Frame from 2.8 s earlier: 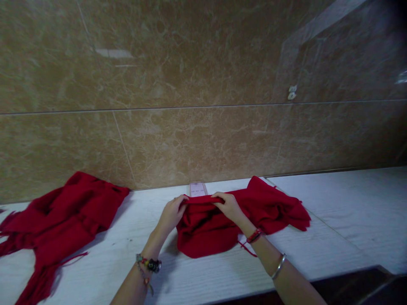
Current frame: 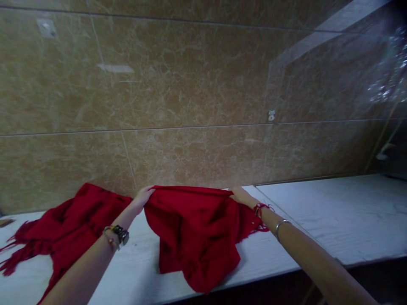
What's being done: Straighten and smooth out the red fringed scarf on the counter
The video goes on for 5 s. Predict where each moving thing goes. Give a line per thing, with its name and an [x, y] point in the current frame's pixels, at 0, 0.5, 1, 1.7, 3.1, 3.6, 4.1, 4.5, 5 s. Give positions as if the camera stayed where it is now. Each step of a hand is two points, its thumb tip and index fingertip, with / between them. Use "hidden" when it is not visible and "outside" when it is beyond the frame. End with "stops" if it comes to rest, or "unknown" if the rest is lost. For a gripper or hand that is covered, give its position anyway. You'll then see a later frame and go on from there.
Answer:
red fringed scarf: [200, 230] [175, 216] [192, 221] [186, 223] [198, 222] [209, 208] [205, 206] [196, 227] [192, 229]
left hand: [159, 188]/[161, 188] [114, 155]/[112, 156] [153, 200]/[155, 200] unknown
right hand: [230, 195]/[228, 195] [235, 163]/[230, 160] [232, 192]/[230, 194] [193, 214]/[188, 202] [207, 204]/[206, 202] [248, 187]/[248, 186] [250, 163]/[248, 164] [203, 202]/[200, 195] [194, 211]/[188, 212]

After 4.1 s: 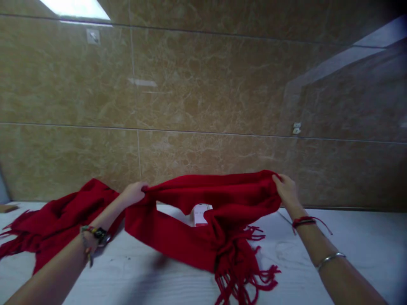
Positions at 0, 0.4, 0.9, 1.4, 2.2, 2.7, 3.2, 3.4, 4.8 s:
red fringed scarf: [216, 222] [203, 247] [199, 250] [208, 249] [210, 249] [215, 249] [211, 218] [208, 237] [167, 248]
left hand: [143, 193]/[149, 191] [172, 205]/[174, 208] [176, 215]/[182, 211] [191, 236]/[187, 237] [184, 229]/[181, 230] [176, 220]/[174, 225] [174, 191]/[174, 193] [168, 233]/[174, 222] [120, 205]/[122, 202]
right hand: [272, 177]/[270, 179] [214, 217]/[211, 207] [203, 226]/[196, 226] [210, 214]/[212, 217] [209, 217]/[207, 221] [260, 193]/[255, 198] [264, 171]/[264, 173] [255, 210]/[257, 214] [215, 207]/[213, 210]

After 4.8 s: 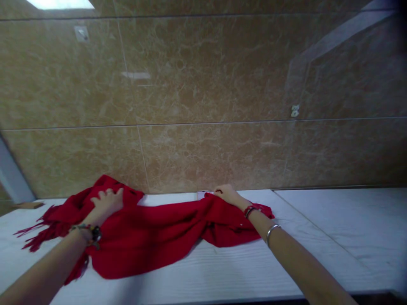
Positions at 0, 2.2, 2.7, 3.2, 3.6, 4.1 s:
red fringed scarf: [175, 229] [165, 218] [167, 212] [173, 223] [178, 221] [180, 217]
left hand: [130, 195]/[131, 193] [151, 219]/[160, 200] [139, 206]/[148, 202] [173, 259]/[190, 237] [174, 243]/[188, 241] [163, 217]/[172, 215]
right hand: [215, 192]/[213, 195] [199, 231]/[197, 216] [267, 192]/[259, 190] unknown

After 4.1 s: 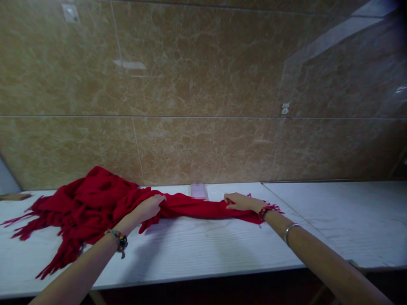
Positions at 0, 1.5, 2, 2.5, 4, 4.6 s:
red fringed scarf: [173, 206] [167, 186] [181, 218] [182, 220] [181, 215] [184, 217]
left hand: [157, 206]/[165, 204] [101, 138]/[103, 138] [145, 166]/[145, 167] [176, 183]/[177, 176] [234, 198]/[229, 191] [233, 199]/[227, 192]
right hand: [226, 209]/[224, 205] [271, 174]/[267, 175] [251, 170]/[251, 173] unknown

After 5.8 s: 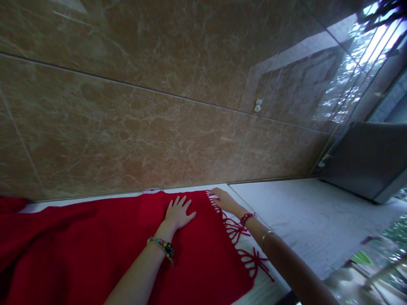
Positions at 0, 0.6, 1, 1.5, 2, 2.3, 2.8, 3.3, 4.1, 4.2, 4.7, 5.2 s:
red fringed scarf: [121, 247] [123, 248] [125, 247] [122, 246] [124, 250] [122, 250] [117, 254] [118, 255] [108, 259] [107, 261] [99, 260] [102, 259]
right hand: [218, 200]/[212, 198] [221, 212]/[214, 211] [237, 206]/[233, 210] [243, 215]/[240, 219] [234, 215]/[232, 219] [228, 219]/[222, 219] [235, 228]/[229, 227] [242, 228]/[234, 227] [263, 248]/[256, 250] [274, 243]/[265, 245] [277, 256]/[271, 258] [282, 260]/[280, 268]

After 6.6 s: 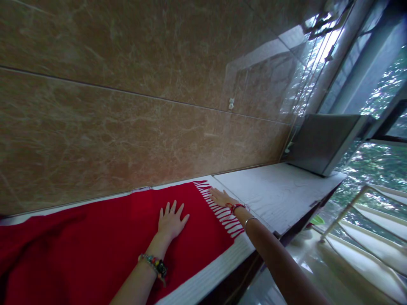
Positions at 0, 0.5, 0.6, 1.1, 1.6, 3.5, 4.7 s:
red fringed scarf: [111, 250] [116, 247] [117, 246] [117, 247] [117, 245] [95, 272] [103, 287]

